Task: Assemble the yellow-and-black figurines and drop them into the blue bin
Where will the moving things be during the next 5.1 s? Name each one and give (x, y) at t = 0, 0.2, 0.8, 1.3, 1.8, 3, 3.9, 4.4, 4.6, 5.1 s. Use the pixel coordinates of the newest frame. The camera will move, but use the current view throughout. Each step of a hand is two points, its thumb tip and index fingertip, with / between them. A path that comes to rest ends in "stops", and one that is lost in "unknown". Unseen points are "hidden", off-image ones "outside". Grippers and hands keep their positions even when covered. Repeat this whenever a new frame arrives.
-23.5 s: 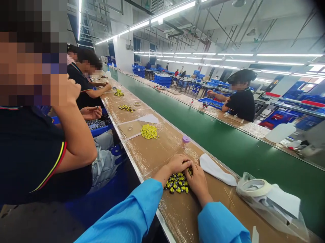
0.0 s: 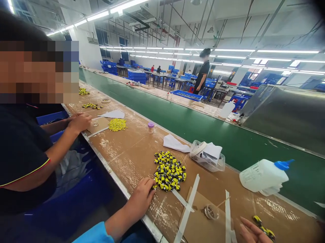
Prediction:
thin wooden glue stick: (221, 203) (221, 203) (220, 208) (222, 216) (235, 222) stops
yellow-and-black figurine: hidden hidden (196, 211) (199, 211) (274, 240) hidden hidden hidden hidden hidden
left hand: (154, 189)/(158, 188) (153, 187)/(158, 185) (196, 212)/(195, 207) (200, 213)/(199, 208) (180, 193)/(182, 189) outside outside outside outside outside

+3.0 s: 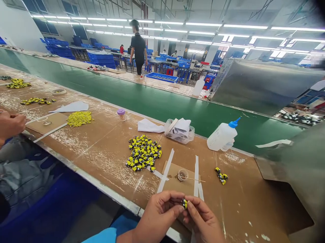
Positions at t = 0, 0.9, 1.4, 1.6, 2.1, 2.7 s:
left hand: (187, 210)/(186, 200) (181, 210)/(186, 203) (183, 210)/(186, 205) (183, 210)/(185, 205) (183, 209)/(182, 203) (179, 203)/(179, 206)
right hand: (188, 205)/(186, 200) (187, 213)/(181, 205) (186, 212)/(182, 206) (186, 212)/(182, 206) (186, 211)/(181, 204) (183, 212)/(179, 203)

